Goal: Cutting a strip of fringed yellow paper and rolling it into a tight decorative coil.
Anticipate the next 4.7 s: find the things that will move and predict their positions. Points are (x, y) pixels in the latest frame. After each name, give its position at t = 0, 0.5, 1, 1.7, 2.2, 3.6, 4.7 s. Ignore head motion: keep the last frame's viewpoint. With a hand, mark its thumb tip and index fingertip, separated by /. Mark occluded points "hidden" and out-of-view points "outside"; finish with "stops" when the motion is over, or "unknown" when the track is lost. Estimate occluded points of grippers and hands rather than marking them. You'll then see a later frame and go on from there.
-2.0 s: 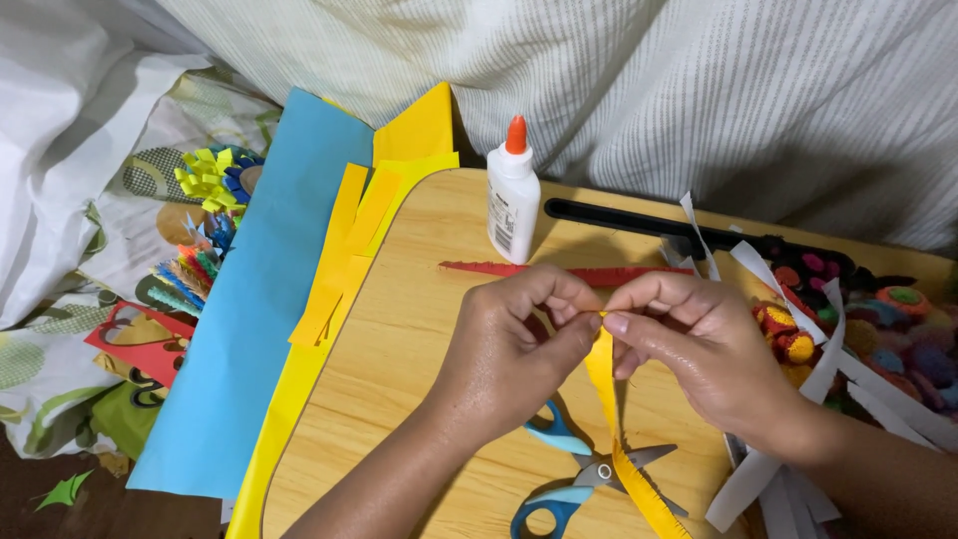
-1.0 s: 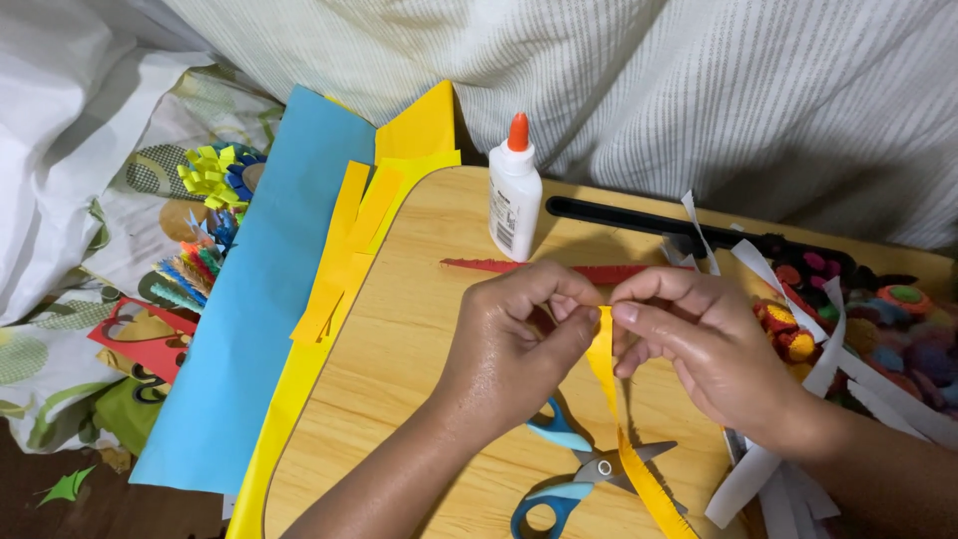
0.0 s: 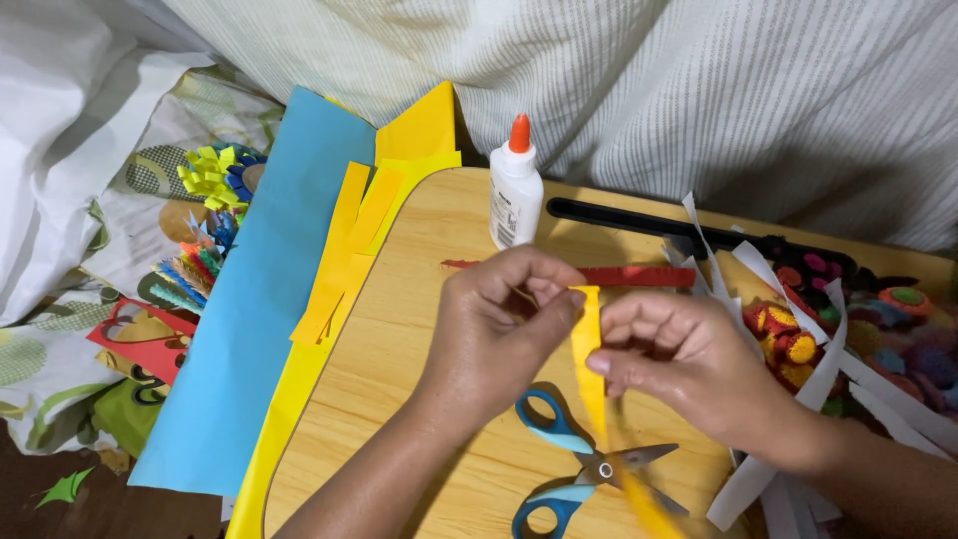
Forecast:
fringed yellow paper strip: (596, 407) (565, 401) (561, 417) (568, 419) (568, 418) (571, 416) (562, 417)
left hand: (582, 293)/(583, 291) (567, 285)/(563, 284) (596, 309)/(599, 309) (596, 312)/(599, 314) (601, 315)/(604, 308) (601, 316)/(604, 306) (593, 304)/(599, 306)

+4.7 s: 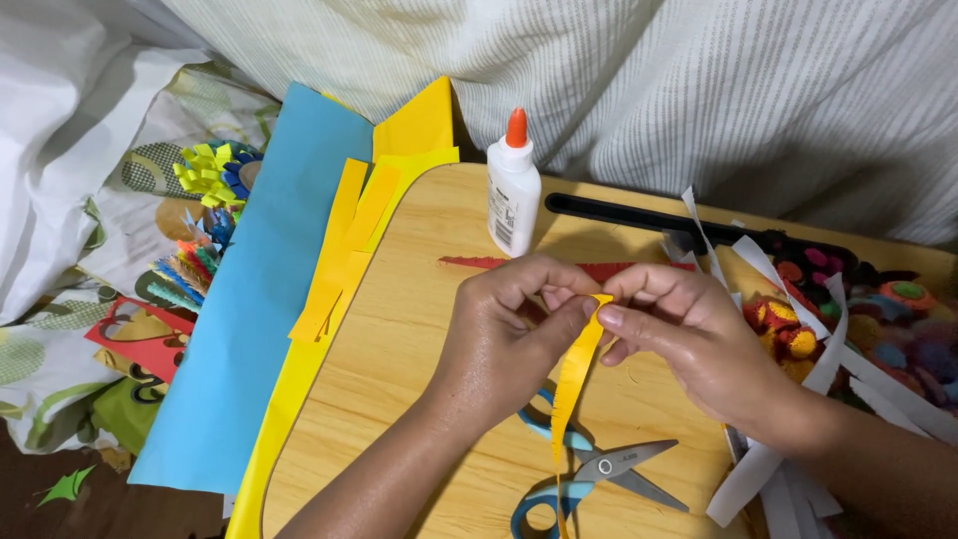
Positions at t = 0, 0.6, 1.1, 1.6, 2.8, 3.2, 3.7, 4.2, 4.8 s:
fringed yellow paper strip: (561, 415) (562, 412) (570, 413) (566, 411) (552, 410) (541, 421) (534, 421) (547, 420) (523, 423)
left hand: (592, 301)/(598, 302) (593, 307)/(598, 295) (592, 306)/(601, 302) (597, 308)/(600, 303) (603, 315)/(598, 316) (617, 343)/(616, 337) (613, 331)/(597, 280) (608, 322)/(582, 274) (600, 320)/(584, 264)
right hand: (602, 318)/(593, 311) (609, 314)/(597, 314) (602, 321)/(600, 313) (607, 314)/(600, 311) (604, 338)/(606, 303) (628, 365)/(605, 326) (612, 343)/(611, 311) stops

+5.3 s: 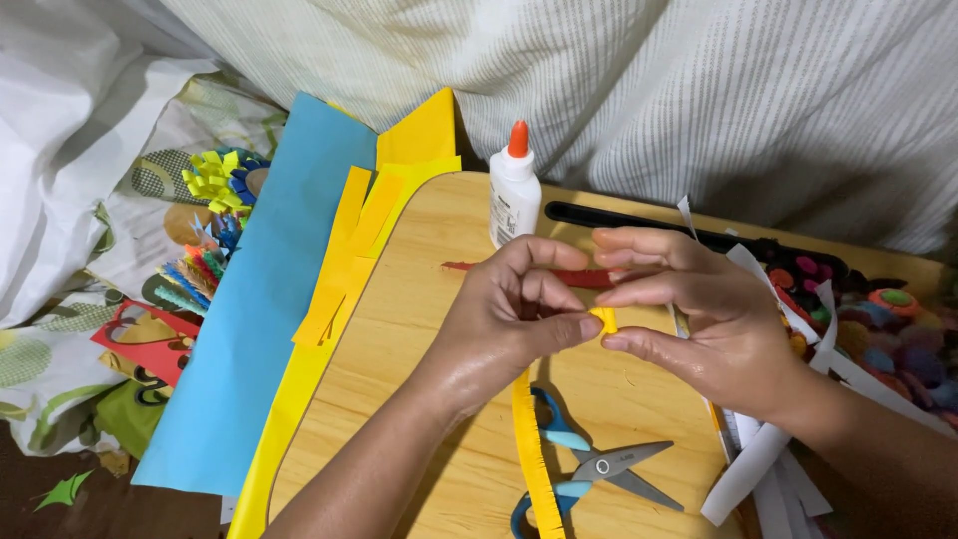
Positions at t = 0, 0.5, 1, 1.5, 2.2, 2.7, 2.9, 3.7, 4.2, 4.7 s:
fringed yellow paper strip: (524, 419) (515, 426) (513, 410) (507, 431) (500, 414) (500, 418) (495, 412) (524, 369) (500, 269) (588, 353)
left hand: (597, 323)/(587, 271) (596, 317)/(583, 266) (590, 315)/(580, 303) (589, 316)/(587, 320) (590, 311)/(585, 304) (590, 309)/(591, 285) (573, 284)/(572, 278) (444, 210)/(440, 220) (356, 197)/(344, 200) (599, 323)/(607, 287)
right hand: (608, 346)/(603, 305) (600, 344)/(599, 301) (620, 317)/(615, 283) (608, 324)/(607, 310) (611, 317)/(607, 302) (608, 315)/(604, 275) (598, 325)/(590, 258) (584, 425)/(537, 356) (613, 337)/(586, 310) (628, 320)/(595, 330)

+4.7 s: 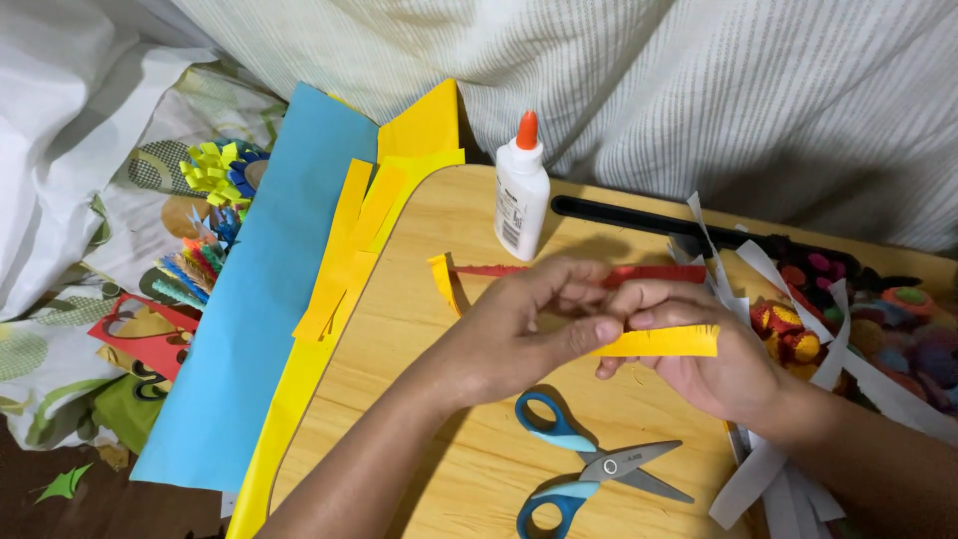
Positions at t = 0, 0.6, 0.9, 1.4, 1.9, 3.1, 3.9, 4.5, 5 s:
fringed yellow paper strip: (596, 350) (523, 284) (425, 322) (428, 337) (431, 334) (438, 332) (440, 335) stops
left hand: (609, 320)/(616, 282) (559, 298)/(552, 299) (591, 316)/(581, 311) (593, 315)/(585, 322) (602, 316)/(589, 323) (600, 316)/(587, 326) (594, 320)/(589, 332) (597, 314)/(587, 318) (598, 314)/(587, 323)
right hand: (637, 316)/(603, 327) (630, 302)/(622, 275) (616, 315)/(612, 300) (618, 319)/(611, 317) (626, 323)/(612, 317) (613, 330)/(604, 321) stops

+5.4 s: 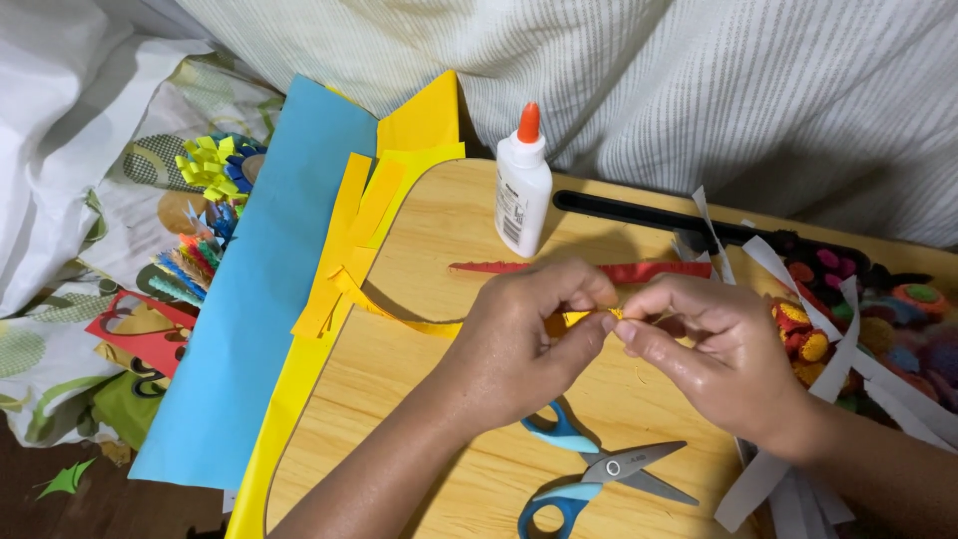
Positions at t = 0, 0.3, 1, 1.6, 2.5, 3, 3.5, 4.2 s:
fringed yellow paper strip: (449, 329) (435, 334) (584, 285) (671, 352) (631, 420) (649, 419) (663, 415) (675, 421)
left hand: (609, 321)/(607, 316) (602, 316)/(598, 307) (595, 301)/(603, 255) (604, 483)/(628, 407) (597, 309)/(600, 297) (616, 306)/(623, 305) (623, 305)/(621, 313) (617, 314)/(614, 315)
right hand: (620, 328)/(626, 339) (634, 307)/(637, 316) (712, 232)/(718, 224) (728, 193)/(741, 186) (610, 305)/(614, 259) (630, 314)/(630, 269) (629, 310)/(625, 315) (628, 320)/(622, 329)

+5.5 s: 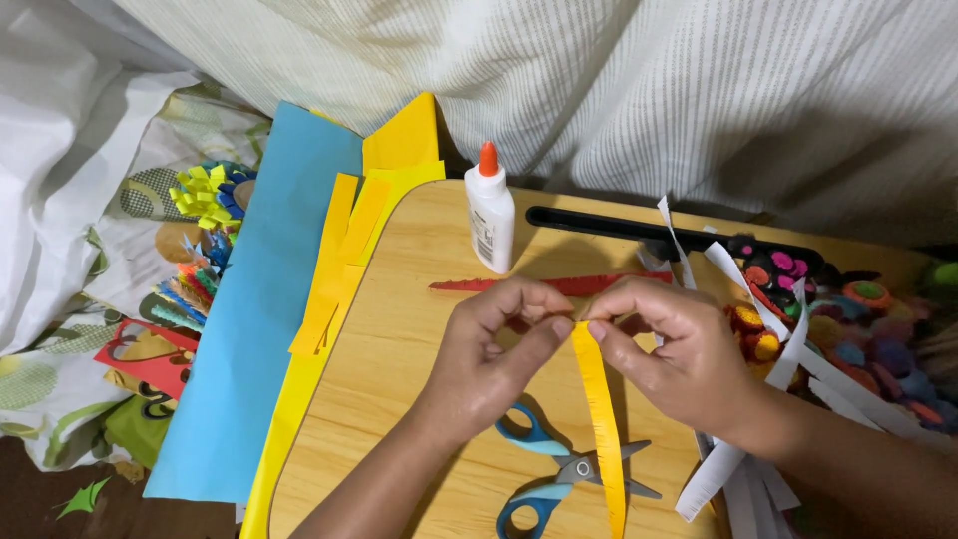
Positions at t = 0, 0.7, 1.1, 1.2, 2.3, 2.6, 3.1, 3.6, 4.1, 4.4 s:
fringed yellow paper strip: (605, 427) (595, 431) (590, 431) (590, 431) (581, 430) (586, 431) (583, 432) stops
left hand: (565, 328)/(570, 313) (566, 339)/(571, 326) (568, 332)/(567, 334) (568, 330)/(567, 332) (567, 327)/(566, 334) (573, 328)/(571, 328) (569, 330)/(571, 337) (566, 329)/(572, 334) stops
right hand: (596, 324)/(577, 326) (583, 335)/(570, 331) (582, 338)/(574, 333) (581, 338)/(574, 333) (580, 342)/(575, 325) (583, 339)/(576, 324) (579, 337)/(575, 330) (579, 336)/(575, 328) (580, 341)/(582, 327) (580, 344)/(581, 329)

